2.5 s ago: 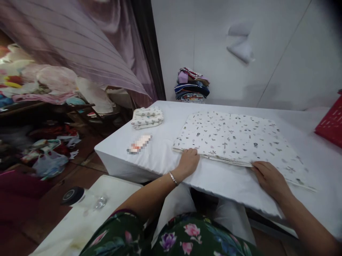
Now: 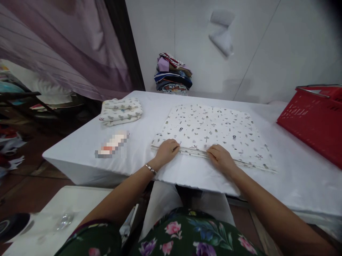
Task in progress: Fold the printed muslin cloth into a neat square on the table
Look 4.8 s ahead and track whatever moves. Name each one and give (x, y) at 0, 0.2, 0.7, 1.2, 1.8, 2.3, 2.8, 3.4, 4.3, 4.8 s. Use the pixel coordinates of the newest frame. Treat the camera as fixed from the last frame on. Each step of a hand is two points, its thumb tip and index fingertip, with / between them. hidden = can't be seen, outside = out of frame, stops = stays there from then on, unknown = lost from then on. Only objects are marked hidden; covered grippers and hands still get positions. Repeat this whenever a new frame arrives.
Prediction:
left hand: (179, 148)/(180, 149) (179, 149)/(181, 150) (183, 150)/(184, 150) (183, 148)/(183, 150) (186, 154)/(186, 150) (176, 146)/(179, 147) (187, 150)/(186, 152) (185, 153)/(186, 155) (168, 150)/(172, 151) (159, 152)/(163, 153)
right hand: (208, 154)/(205, 155) (207, 156)/(205, 156) (207, 155)/(204, 155) (206, 155)/(204, 155) (207, 152)/(205, 154) (207, 152)/(206, 154) (208, 151)/(207, 154) (202, 159)/(202, 156) stops

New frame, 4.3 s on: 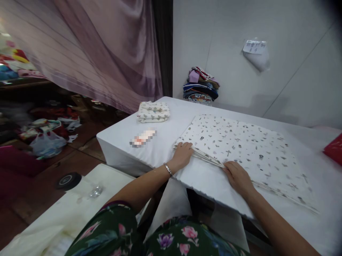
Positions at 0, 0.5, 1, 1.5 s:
left hand: (189, 152)/(191, 154) (180, 152)/(183, 154) (181, 153)/(182, 155) (181, 149)/(184, 150)

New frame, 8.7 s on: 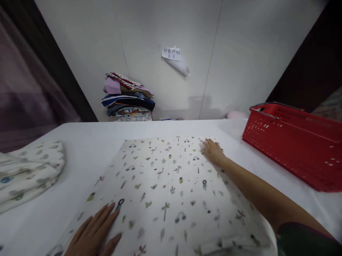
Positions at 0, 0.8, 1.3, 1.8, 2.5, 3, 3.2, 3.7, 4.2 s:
large printed muslin cloth: (171, 186) (167, 193) (168, 195) (168, 193) (164, 195) (163, 197) (163, 197) (162, 196) (166, 196)
left hand: (114, 239)/(118, 211) outside/(108, 248) outside outside outside outside outside outside outside
right hand: (204, 151)/(204, 144) (277, 237)/(267, 226) (270, 228)/(280, 240) (265, 236)/(282, 252) (265, 233)/(278, 241) (258, 241)/(273, 246) (257, 243)/(274, 249) (267, 232)/(276, 234) (268, 233)/(273, 225)

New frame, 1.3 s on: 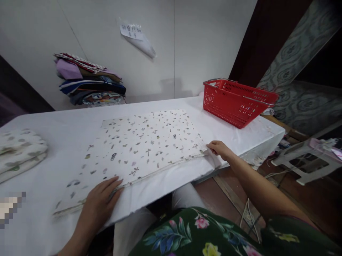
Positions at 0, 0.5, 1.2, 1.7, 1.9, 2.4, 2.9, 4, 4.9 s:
left hand: (121, 191)/(121, 182) (120, 191)/(120, 184) (120, 191)/(121, 183) (120, 191)/(121, 184) (120, 191)/(122, 184) (122, 191)/(123, 183) (122, 191)/(124, 185) (166, 165)/(166, 169) (158, 173)/(162, 173)
right hand: (206, 146)/(210, 149) (205, 151)/(211, 154) (204, 149)/(209, 149) (201, 153)/(208, 153) (201, 155)/(208, 154) (205, 148)/(209, 148) (208, 151)/(211, 148) stops

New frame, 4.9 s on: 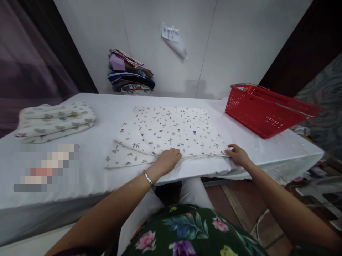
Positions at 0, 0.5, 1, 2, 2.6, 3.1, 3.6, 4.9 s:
large printed muslin cloth: (170, 131) (169, 129) (170, 130) (179, 134) (176, 132) stops
left hand: (175, 158)/(178, 159) (175, 157)/(180, 157) (181, 157)/(184, 157) (146, 155)/(137, 155) (116, 164)/(112, 158) (110, 164)/(107, 160) (105, 167)/(105, 163) (102, 175)/(104, 160)
right hand: (226, 151)/(228, 148) (227, 150)/(227, 142) (210, 155)/(206, 154) (191, 171)/(185, 159) stops

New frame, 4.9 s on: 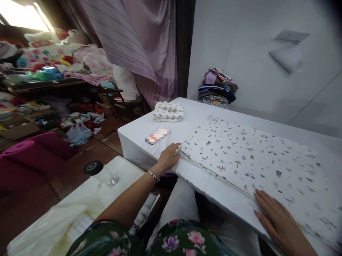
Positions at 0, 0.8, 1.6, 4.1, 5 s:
large printed muslin cloth: (252, 156) (254, 154) (249, 154) (244, 156) (243, 160)
left hand: (177, 155)/(182, 145) (176, 154)/(181, 154) (196, 150)/(194, 142) (189, 152)/(191, 142) (214, 115)/(210, 115)
right hand: (257, 217)/(254, 195) (255, 215)/(253, 194) (257, 210)/(253, 189) (300, 141)/(306, 140) (275, 144)/(276, 140)

